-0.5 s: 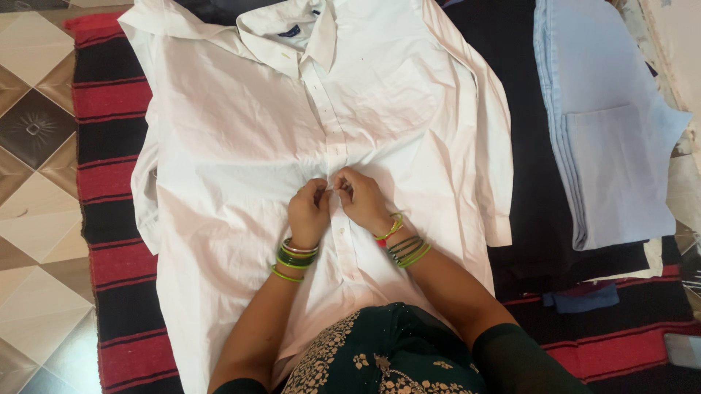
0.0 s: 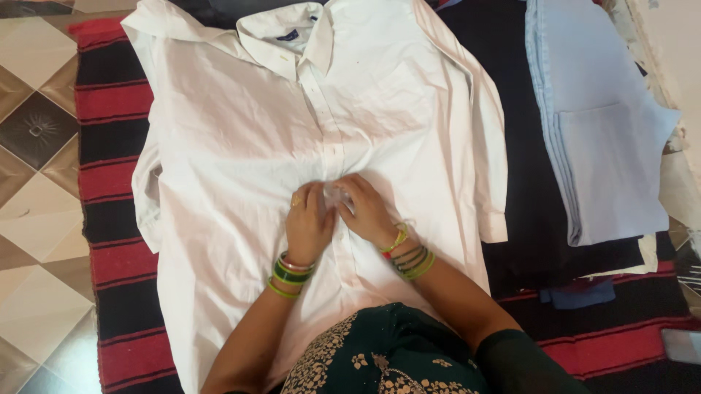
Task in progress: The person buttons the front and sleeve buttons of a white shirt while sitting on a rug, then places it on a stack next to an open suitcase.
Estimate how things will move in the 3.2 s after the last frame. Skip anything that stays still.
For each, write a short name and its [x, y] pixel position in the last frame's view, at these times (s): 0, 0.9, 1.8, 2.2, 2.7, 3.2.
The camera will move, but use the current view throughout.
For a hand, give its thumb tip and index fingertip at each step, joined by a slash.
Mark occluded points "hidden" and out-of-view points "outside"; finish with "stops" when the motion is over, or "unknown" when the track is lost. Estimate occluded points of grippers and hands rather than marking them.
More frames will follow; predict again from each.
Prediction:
white button-up shirt: [329, 178] [337, 221] [335, 216] stops
left hand: [331, 208]/[321, 182] [365, 270]/[354, 240] [329, 196]/[329, 190] stops
right hand: [341, 204]/[334, 185] [351, 231]/[341, 215] [347, 193]/[347, 183] [345, 195]/[344, 190] [344, 195]/[342, 189] [338, 198]/[338, 190]

